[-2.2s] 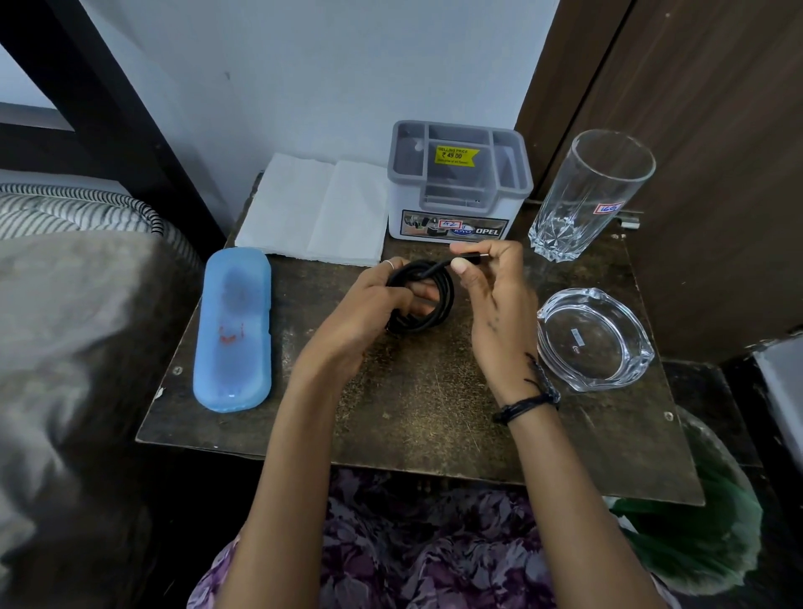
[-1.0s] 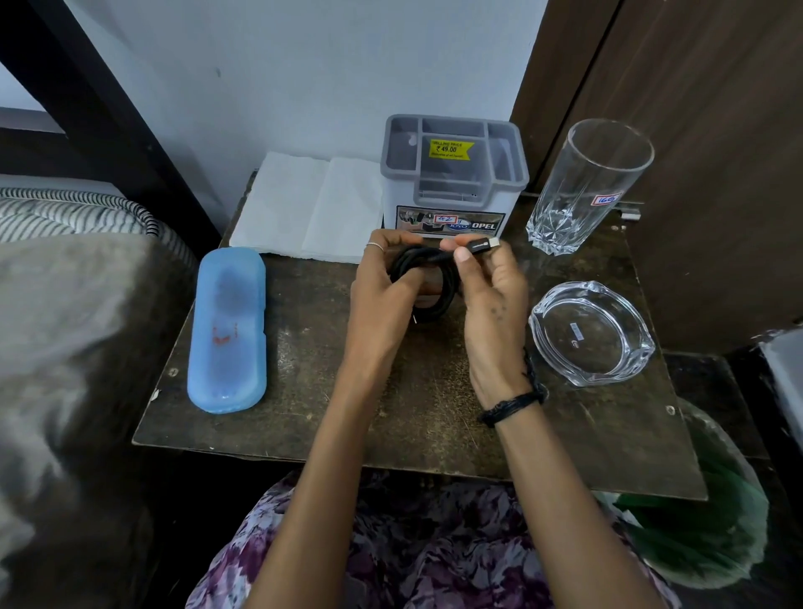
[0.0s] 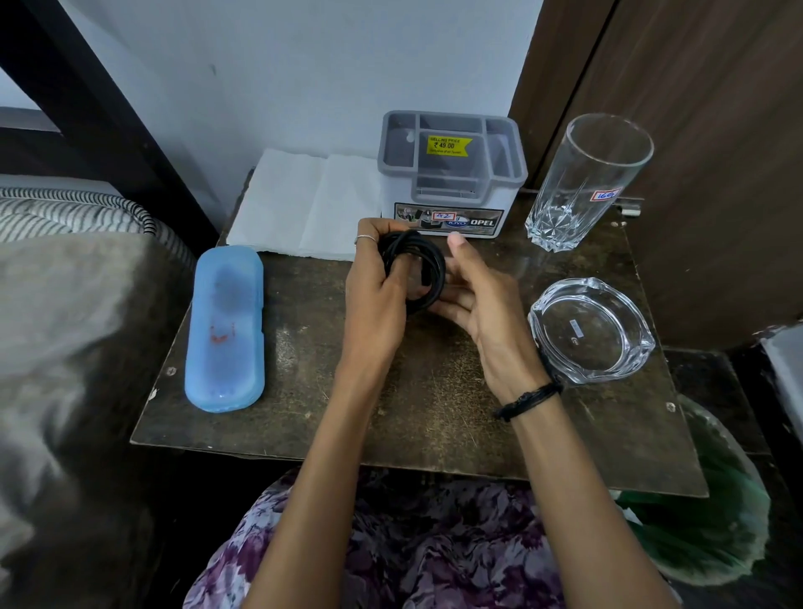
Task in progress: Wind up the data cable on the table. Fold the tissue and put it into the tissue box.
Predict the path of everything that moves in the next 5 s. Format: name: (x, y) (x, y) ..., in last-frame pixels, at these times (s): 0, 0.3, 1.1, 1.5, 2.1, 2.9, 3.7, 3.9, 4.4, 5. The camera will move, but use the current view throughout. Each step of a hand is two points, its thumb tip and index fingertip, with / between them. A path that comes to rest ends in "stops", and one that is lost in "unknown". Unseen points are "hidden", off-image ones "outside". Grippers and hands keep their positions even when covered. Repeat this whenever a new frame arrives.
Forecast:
coiled black data cable: (413, 271) (413, 268) (404, 287) (348, 298) (293, 309) stops
bunch of white tissues: (309, 205) (309, 205) (309, 205) (309, 205) (309, 205) (294, 188) (406, 327) (404, 323) stops
left hand: (405, 255)/(411, 233) (398, 254)/(406, 231) (405, 270)/(402, 240) (345, 329)/(333, 257) (281, 238)/(278, 211) (248, 186)/(237, 177) (362, 359)/(335, 321) (359, 358)/(337, 307) (375, 338)/(333, 294) (397, 329)/(368, 299)
right hand: (442, 246)/(418, 253) (414, 282)/(420, 251) (413, 279)/(420, 259) (361, 295)/(368, 278) (367, 229)/(377, 248) (329, 216)/(340, 229) (446, 357)/(488, 329) (453, 342)/(483, 327) (464, 309)/(473, 301) (457, 306)/(465, 304)

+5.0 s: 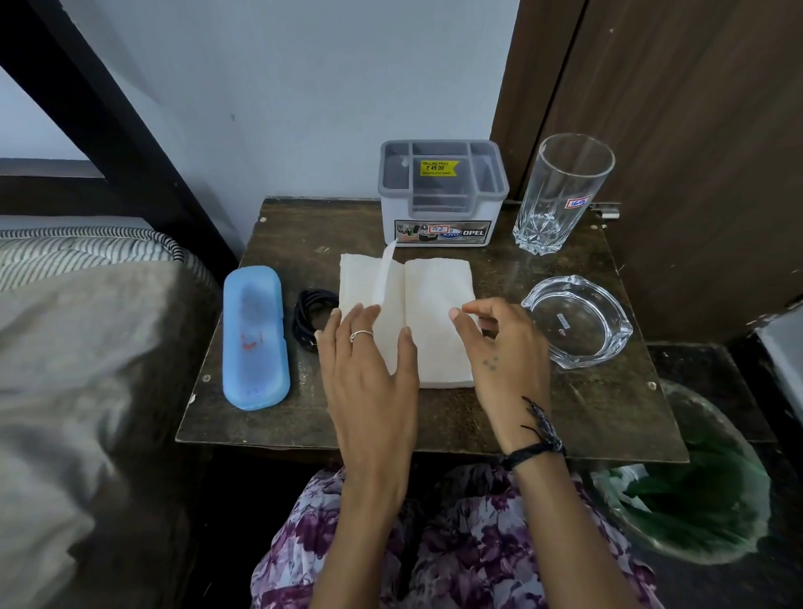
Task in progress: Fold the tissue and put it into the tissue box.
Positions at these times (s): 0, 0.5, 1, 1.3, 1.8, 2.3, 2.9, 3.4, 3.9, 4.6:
bunch of white tissues: (409, 319) (408, 316) (410, 319) (409, 319) (407, 321) (407, 322) (430, 314) (444, 310) (439, 275) (436, 295)
left hand: (402, 328)/(376, 304) (439, 325)/(456, 321) (421, 329)/(403, 290) (374, 327)/(324, 300) (370, 331)/(335, 305) (366, 328)/(329, 308) (419, 307)/(436, 324) (412, 327)/(398, 301) (430, 311)/(434, 288) (416, 332)/(417, 306)
right hand: (454, 305)/(461, 304) (453, 303)/(473, 299) (452, 323)/(480, 292) (453, 318)/(474, 286) (452, 319)/(471, 286) (453, 321)/(471, 287) (463, 297)/(458, 315) (462, 315)/(491, 284) (440, 315)/(432, 281) (440, 333)/(430, 307)

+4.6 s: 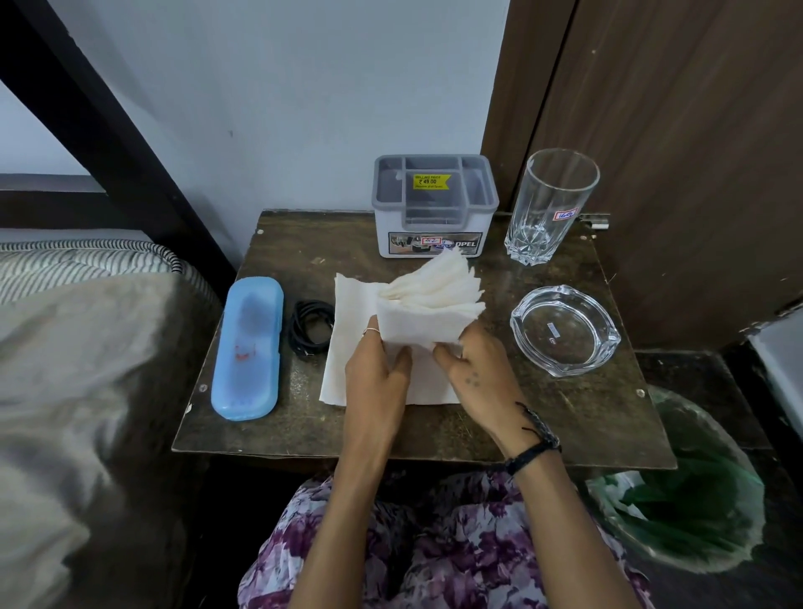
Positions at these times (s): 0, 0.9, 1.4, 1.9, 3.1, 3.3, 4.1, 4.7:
bunch of white tissues: (428, 305) (447, 109) (446, 116) (445, 127) (444, 136) (438, 156) stops
bunch of white tissues: (364, 342) (364, 342) (364, 342) (364, 342) (364, 342) (364, 342) (398, 337) (417, 329)
left hand: (409, 341)/(409, 316) (416, 154)/(406, 150) (422, 167)/(409, 164) (403, 197)/(396, 177) (420, 158)/(411, 155) (402, 179)/(402, 182) (359, 321)/(326, 299) (373, 293)/(395, 296)
right hand: (433, 342)/(423, 316) (451, 161)/(462, 149) (456, 162)/(470, 154) (452, 173)/(460, 150) (442, 162)/(457, 139) (441, 175)/(457, 171) (447, 302)/(456, 294) (462, 282)/(464, 307)

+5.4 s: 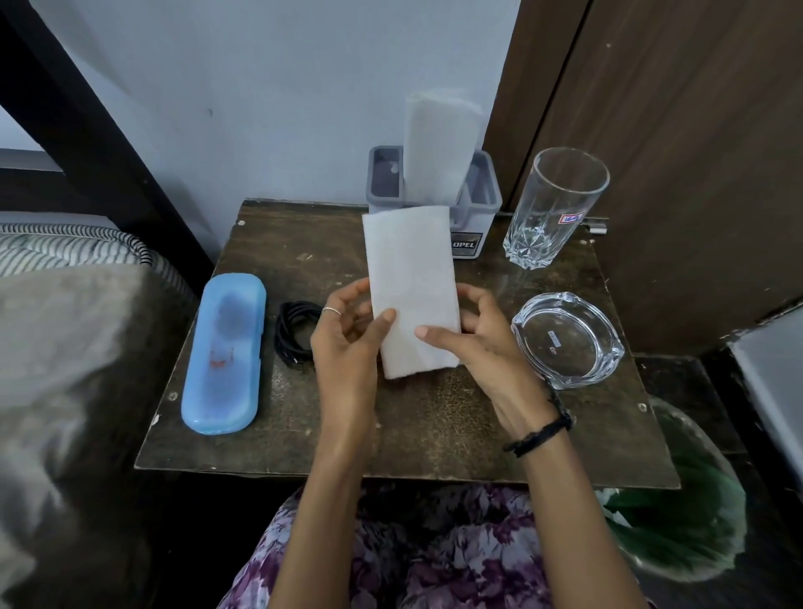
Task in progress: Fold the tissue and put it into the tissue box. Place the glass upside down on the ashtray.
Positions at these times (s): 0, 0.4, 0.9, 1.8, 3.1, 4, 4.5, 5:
bunch of white tissues: (413, 290) (434, 282) (482, 146) (447, 136) (441, 168) stops
tall clear drinking glass: (555, 208) (555, 208) (555, 208) (555, 208) (555, 208) (555, 208) (555, 206) (640, 194)
left hand: (392, 305)/(375, 280) (399, 320)/(400, 301) (425, 215)/(426, 199) (395, 209)/(395, 187) (411, 177)/(401, 173) (547, 252)/(526, 215) (576, 224)/(539, 165) (669, 221)/(606, 133)
right hand: (414, 327)/(445, 287) (440, 323)/(437, 289) (480, 212)/(479, 200) (461, 207)/(464, 175) (455, 176)/(460, 184) (609, 226)/(623, 213) (543, 230)/(583, 188) (596, 222)/(686, 148)

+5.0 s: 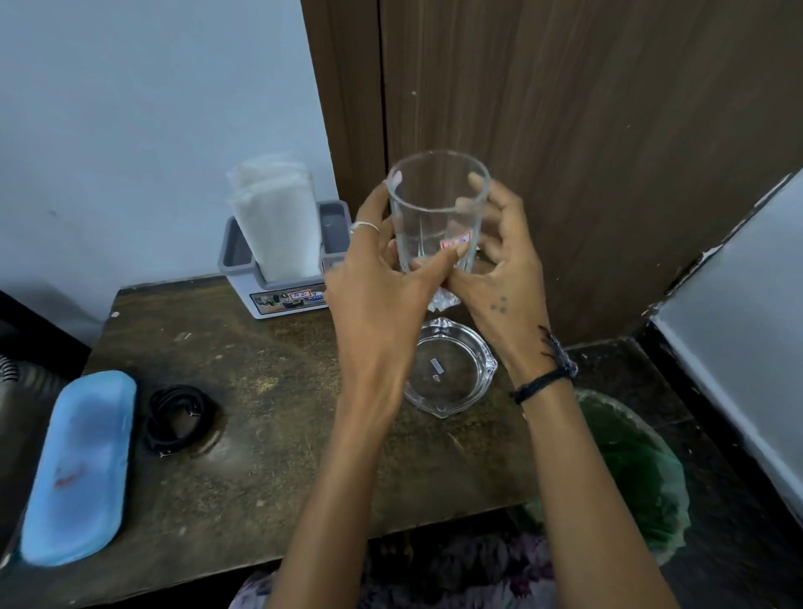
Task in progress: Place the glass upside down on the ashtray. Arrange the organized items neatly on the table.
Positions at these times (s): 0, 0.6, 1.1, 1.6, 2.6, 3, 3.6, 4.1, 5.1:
coiled black data cable: (178, 419) (178, 419) (178, 419) (178, 419) (178, 419) (178, 419) (178, 419) (178, 419) (178, 359)
tall clear drinking glass: (438, 226) (446, 318) (445, 328) (448, 330) (429, 265) (414, 235) (410, 227) stops
clear glass ashtray: (445, 367) (445, 367) (445, 367) (445, 367) (426, 305) (414, 275) (409, 269) stops
left hand: (465, 246)/(394, 177) (471, 346)/(406, 267) (466, 355)/(406, 281) (469, 370)/(407, 285) (422, 335)/(397, 306) (403, 311)/(398, 288) (391, 315)/(389, 270) (387, 320)/(395, 300) (187, 376)/(192, 370)
right hand: (412, 257)/(469, 177) (418, 350)/(475, 269) (418, 355)/(474, 285) (429, 384)/(476, 285) (441, 331)/(464, 280) (424, 296)/(454, 258) (421, 285)/(449, 252) (434, 289)/(436, 268) (198, 378)/(193, 370)

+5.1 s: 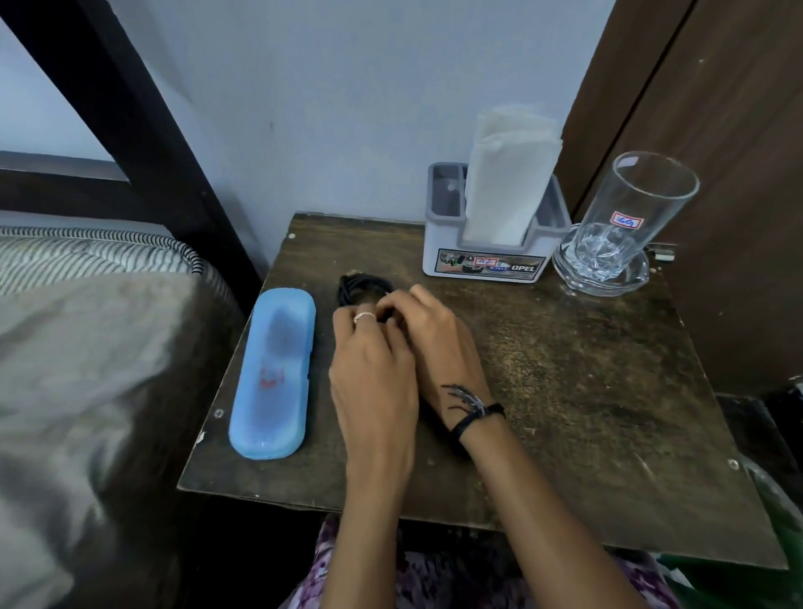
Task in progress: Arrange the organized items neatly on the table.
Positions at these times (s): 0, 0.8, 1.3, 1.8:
coiled black data cable: (365, 296) (382, 240) stops
blue plastic glasses case: (274, 372) (274, 372) (292, 346) (316, 254)
left hand: (383, 316)/(380, 311) (367, 271)/(375, 250) (256, 340)/(268, 315) (299, 291)/(289, 256)
right hand: (381, 320)/(375, 311) (360, 305)/(351, 271) (251, 429)/(270, 333) (301, 308)/(313, 271)

